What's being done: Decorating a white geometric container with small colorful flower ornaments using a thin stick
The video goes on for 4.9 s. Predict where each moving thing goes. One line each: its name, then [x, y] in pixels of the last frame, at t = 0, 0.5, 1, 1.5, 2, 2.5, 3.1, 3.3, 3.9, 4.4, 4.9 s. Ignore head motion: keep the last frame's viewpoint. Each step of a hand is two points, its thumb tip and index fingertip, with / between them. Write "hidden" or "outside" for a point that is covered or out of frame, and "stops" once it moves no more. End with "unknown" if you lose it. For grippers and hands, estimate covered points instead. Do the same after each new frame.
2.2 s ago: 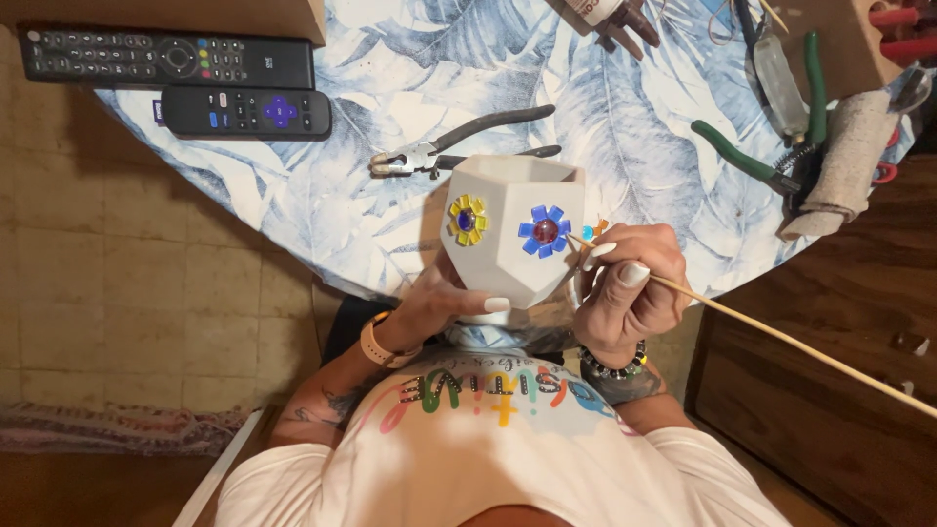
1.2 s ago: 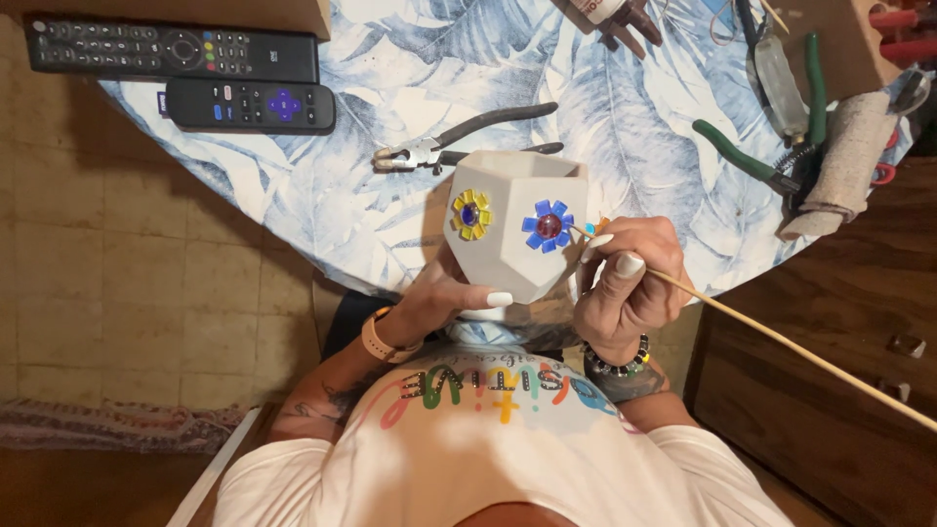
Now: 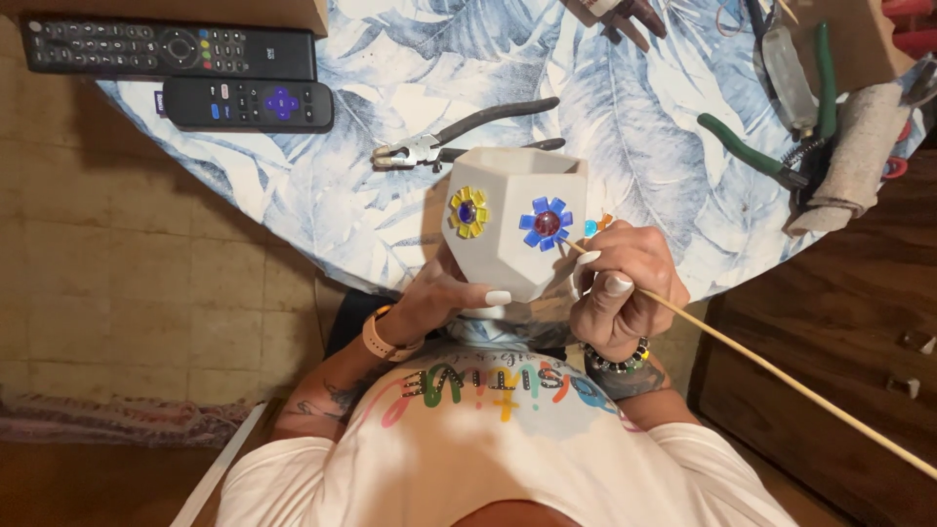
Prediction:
white geometric pot with flower ornaments: [515, 224] [516, 225] [518, 224] [519, 229] [519, 228] [519, 230] [495, 220] [504, 222] [499, 217] [493, 195] [491, 210]
long thin wooden stick: [751, 356] [753, 341] [790, 306] [784, 235] [785, 249] [797, 238] outside [789, 12] [818, 63] [804, 50] [775, 92]
left hand: [503, 307]/[506, 217] [501, 305]/[502, 221] [512, 306]/[514, 222] [513, 309]/[515, 231] [513, 310]/[522, 231] [512, 313]/[523, 236] [488, 283]/[489, 207] [496, 288]/[498, 207] [498, 289]/[494, 203] [493, 273]/[486, 196] [498, 284]/[492, 206]
right hand: [627, 279]/[591, 264] [636, 276]/[596, 262] [674, 257]/[637, 244] [661, 221]/[616, 220] [649, 218]/[608, 218] [667, 224]/[617, 220] [691, 66]/[615, 96] [613, 100]/[582, 103] [646, 134]/[602, 134] [717, 107]/[651, 123] [660, 155]/[603, 173]

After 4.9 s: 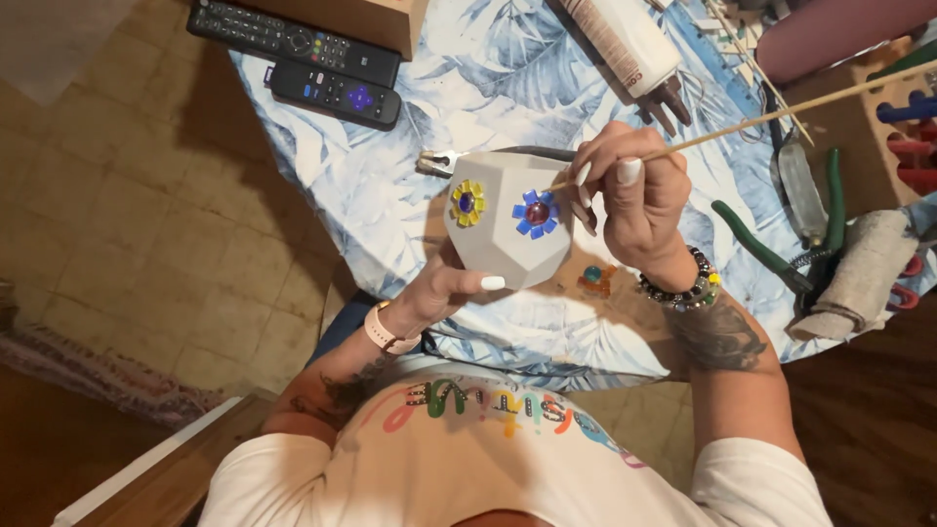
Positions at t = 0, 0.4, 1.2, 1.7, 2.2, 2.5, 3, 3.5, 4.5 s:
long thin wooden stick: [744, 124] [715, 194] [696, 205] [699, 200] [694, 199] [693, 204] [694, 199] [682, 215] [751, 54]
right hand: [649, 160]/[604, 177] [625, 199]/[581, 203] [597, 201]/[566, 204] [599, 194]/[573, 197] [597, 200]/[569, 204] [593, 200]/[568, 208] [600, 202]/[570, 204] [577, 210]/[558, 211] [714, 106]/[685, 130]

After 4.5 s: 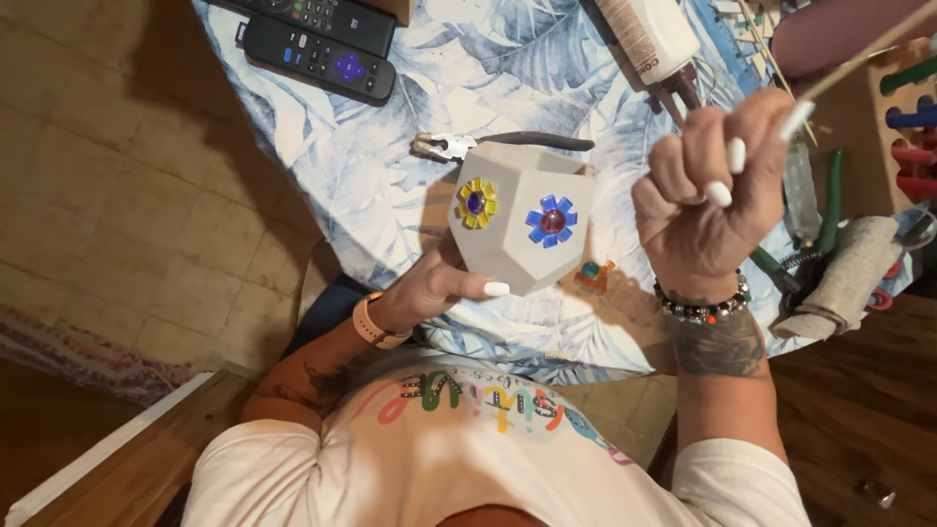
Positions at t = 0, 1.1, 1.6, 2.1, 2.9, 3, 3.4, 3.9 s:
long thin wooden stick: [832, 79] [724, 277] [726, 277] [727, 284] [726, 268] [733, 246] [744, 238] [743, 245]
right hand: [779, 134]/[738, 155] [615, 255]/[587, 244] [605, 252]/[580, 245] [604, 254]/[580, 243] [617, 245]/[581, 245] [642, 233]/[602, 231] [643, 219]/[610, 216] [631, 223]/[603, 216]

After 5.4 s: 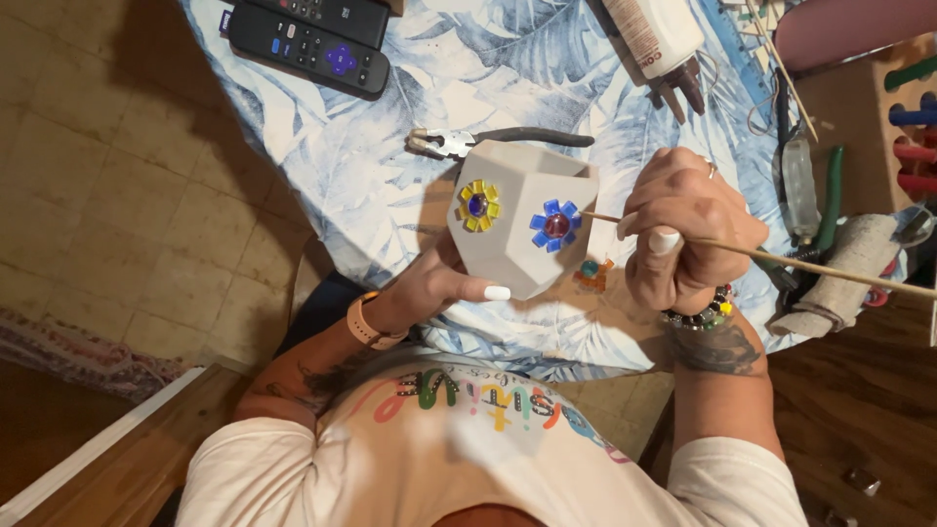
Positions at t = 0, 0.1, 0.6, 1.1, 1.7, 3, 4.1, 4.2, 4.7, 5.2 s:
long thin wooden stick: [758, 253] [761, 252] [845, 211] [899, 196] [825, 341] [737, 396] [735, 392] [740, 381] [747, 385] [722, 418]
left hand: [511, 296]/[525, 213] [508, 297]/[523, 218] [499, 289]/[522, 220] [501, 298]/[527, 243] [495, 300]/[525, 248] [504, 310]/[526, 246] [507, 307]/[527, 240] [505, 306]/[524, 240] [503, 315]/[523, 246] [506, 307]/[523, 238]
right hand: [659, 234]/[627, 225] [659, 232]/[624, 226] [800, 224]/[735, 215] [885, 219]/[776, 236] [802, 367]/[709, 368] [637, 317]/[589, 296] [626, 311]/[581, 287] [644, 316]/[591, 291] [656, 316]/[603, 288] [617, 325]/[574, 292]

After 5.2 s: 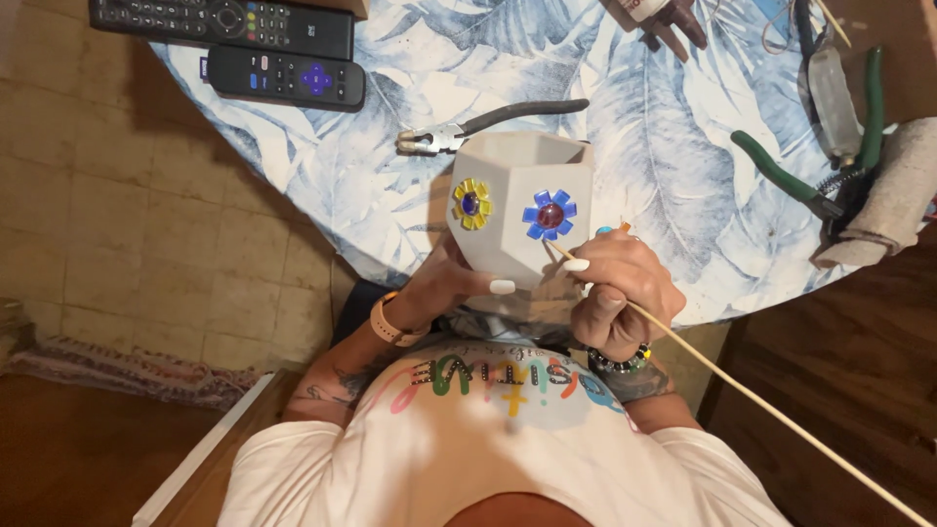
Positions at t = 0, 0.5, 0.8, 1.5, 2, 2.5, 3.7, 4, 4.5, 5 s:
long thin wooden stick: [736, 385] [724, 380] [729, 379] [700, 379] [703, 379] [685, 379] [756, 350] [750, 359] [740, 380] [740, 378]
right hand: [617, 303]/[573, 272] [601, 302]/[566, 275] [605, 301]/[567, 275] [581, 302]/[550, 271] [589, 291]/[559, 266] [583, 288]/[558, 264] [649, 292]/[601, 268] [629, 299]/[587, 275] [610, 298]/[575, 275] [612, 286]/[581, 265]

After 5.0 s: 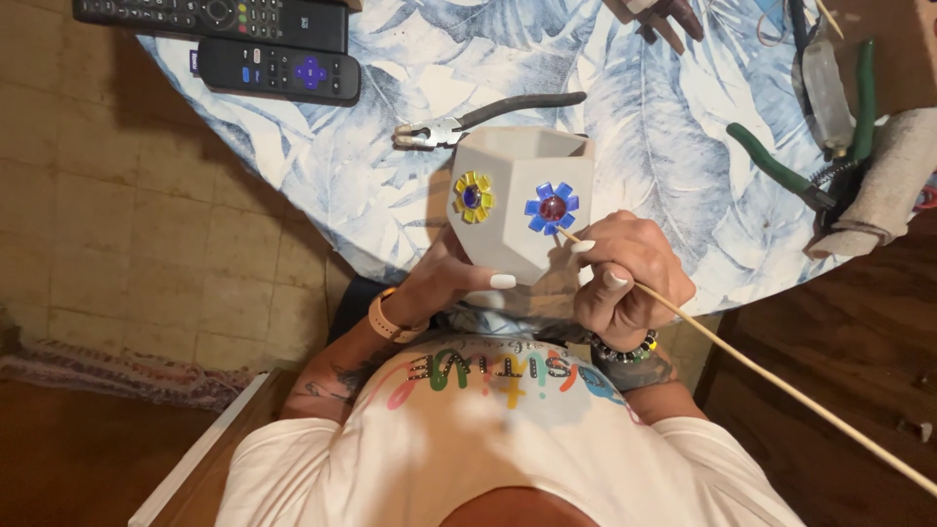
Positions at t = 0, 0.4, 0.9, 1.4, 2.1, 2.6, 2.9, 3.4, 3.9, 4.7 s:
white geometric pot with flower ornaments: [521, 205] [522, 207] [525, 209] [494, 160] [512, 211] [497, 221] [503, 218] [503, 221] [505, 216] [497, 217]
long thin wooden stick: [748, 363] [739, 373] [762, 326] [782, 345] [774, 368] [806, 274] [779, 338] [783, 55] [879, 140] [883, 154]
left hand: [508, 290]/[518, 212] [510, 288]/[522, 216] [520, 286]/[518, 221] [520, 248]/[427, 145] [511, 302]/[521, 213] [479, 298]/[504, 228] [487, 288]/[504, 212] [474, 289]/[502, 211] [478, 283]/[504, 205] [469, 281]/[499, 206]
right hand: [619, 274]/[585, 254] [614, 277]/[579, 251] [678, 283]/[623, 260] [718, 308]/[666, 289] [687, 316]/[646, 287] [743, 256]/[732, 190] [708, 310]/[653, 266] outside outside/[936, 35] [859, 149]/[794, 134]

